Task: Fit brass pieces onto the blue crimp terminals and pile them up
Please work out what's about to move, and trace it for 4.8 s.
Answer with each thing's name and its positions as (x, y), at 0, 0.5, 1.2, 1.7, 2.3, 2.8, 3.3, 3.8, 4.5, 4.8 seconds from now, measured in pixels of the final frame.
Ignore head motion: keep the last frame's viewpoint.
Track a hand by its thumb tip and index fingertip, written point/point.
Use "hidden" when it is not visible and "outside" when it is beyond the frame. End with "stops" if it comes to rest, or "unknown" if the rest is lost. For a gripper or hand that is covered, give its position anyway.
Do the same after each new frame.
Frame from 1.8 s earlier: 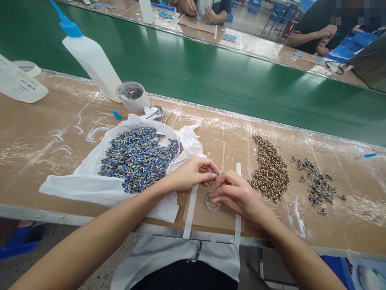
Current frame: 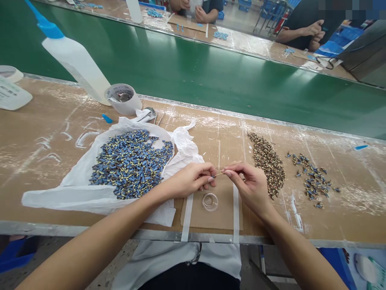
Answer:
thin wooden toothpick: (221, 173) (219, 175) (218, 176) (219, 177) (214, 200) (212, 202) stops
right hand: (227, 172)/(226, 173) (224, 175)/(223, 176) (223, 177)/(222, 179) (222, 177)/(223, 179) (220, 198)/(219, 201) (257, 163)/(254, 164) (250, 172)/(249, 172) (248, 166)/(243, 168) (242, 166)/(239, 169) (245, 167)/(242, 171)

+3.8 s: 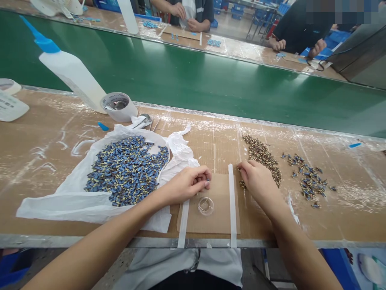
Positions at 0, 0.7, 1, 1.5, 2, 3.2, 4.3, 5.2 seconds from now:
small brass piece: hidden (234, 169) (237, 168) (215, 172) (213, 172) (212, 174) (212, 176) (211, 179)
right hand: (243, 169)/(239, 171) (238, 169)/(235, 172) (241, 169)/(238, 173) (220, 174)/(216, 172) (215, 176)/(213, 174) (212, 177)/(213, 179) (213, 180)/(214, 179) (213, 183)/(215, 185)

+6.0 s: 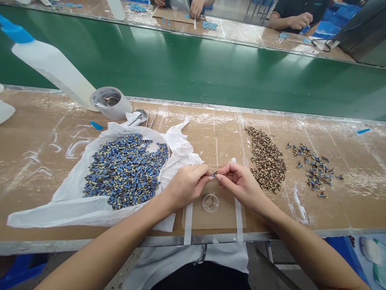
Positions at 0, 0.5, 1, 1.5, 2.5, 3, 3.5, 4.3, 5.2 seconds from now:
left hand: (208, 177)/(210, 180) (203, 181)/(201, 188) (208, 177)/(209, 179) (210, 175)/(214, 179) (211, 176)/(209, 185) (205, 179)/(207, 182) (202, 183)/(206, 187) (206, 182)/(206, 188) (212, 180)/(210, 184)
right hand: (217, 177)/(219, 178) (215, 182)/(217, 186) (215, 175)/(216, 175) (218, 172)/(220, 172) (218, 173)/(220, 183) (214, 175)/(221, 185) (214, 178)/(214, 187) (214, 178)/(218, 187) (218, 171)/(221, 186)

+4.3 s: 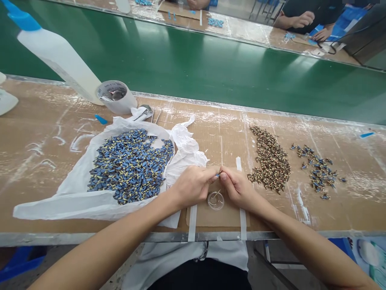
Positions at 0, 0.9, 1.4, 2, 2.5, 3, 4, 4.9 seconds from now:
blue crimp terminal: (218, 175) (219, 172) (219, 175) (219, 175) (221, 172) (217, 180) (215, 164) (290, 137)
small brass piece: (220, 172) (222, 170) (221, 172) (221, 172) (223, 170) (219, 178) (220, 162) (294, 136)
left hand: (211, 179)/(211, 185) (217, 177)/(215, 181) (217, 179)/(212, 185) (215, 179)/(213, 184) (218, 177)/(215, 183) (216, 183)/(210, 187) (217, 164)/(209, 182) (166, 137)/(162, 134)
right hand: (220, 176)/(223, 185) (225, 169)/(226, 183) (221, 173)/(226, 184) (221, 173)/(223, 184) (224, 173)/(225, 184) (219, 178)/(223, 188) (226, 167)/(218, 165) (290, 138)/(288, 142)

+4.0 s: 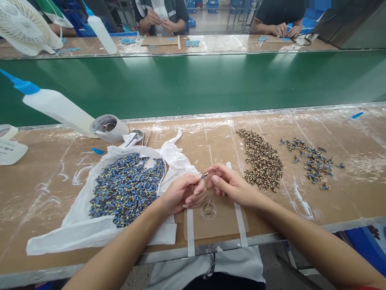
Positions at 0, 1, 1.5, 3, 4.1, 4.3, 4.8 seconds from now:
thin wooden toothpick: (210, 209) (210, 209) (210, 209) (210, 209) (208, 208) (216, 189) (213, 180)
blue crimp terminal: (203, 176) (276, 135) (283, 137) hidden hidden hidden hidden
small brass piece: (206, 173) (278, 134) (286, 136) hidden hidden hidden hidden
blue crimp terminal: hidden hidden hidden (196, 177) (205, 185) stops
left hand: (203, 176)/(198, 195) (158, 157)/(154, 154) unknown
right hand: (212, 177)/(206, 176) (275, 136)/(275, 140) (292, 134)/(295, 132) (213, 203)/(213, 198) (211, 202)/(212, 203) (221, 184)/(221, 185) (220, 179)/(220, 180)

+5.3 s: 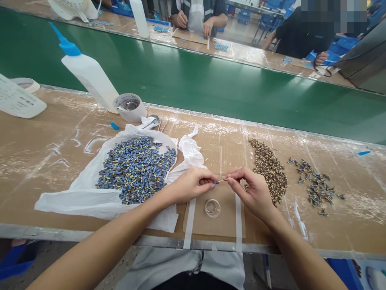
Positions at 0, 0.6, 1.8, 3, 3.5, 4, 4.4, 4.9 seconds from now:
thin wooden toothpick: (223, 180) (222, 181) (215, 202) stops
blue crimp terminal: (215, 182) (215, 183) (216, 180) (211, 173) (210, 172) (213, 172) (216, 171) (217, 174)
small brass piece: hidden hidden hidden hidden (248, 157) (239, 156) (226, 170) (221, 171)
left hand: (214, 186)/(221, 185) (216, 186)/(220, 186) (214, 184)/(220, 185) (213, 177)/(212, 172) (210, 177)/(210, 171) (214, 175)/(214, 171) (214, 173)/(217, 173) (215, 176)/(216, 180)
right hand: (229, 180)/(230, 182) (229, 182)/(230, 184) (221, 205)/(214, 197) (249, 156)/(253, 154) (248, 157)/(249, 159) (241, 158)/(238, 158) (228, 171)/(225, 169) (223, 173)/(223, 175)

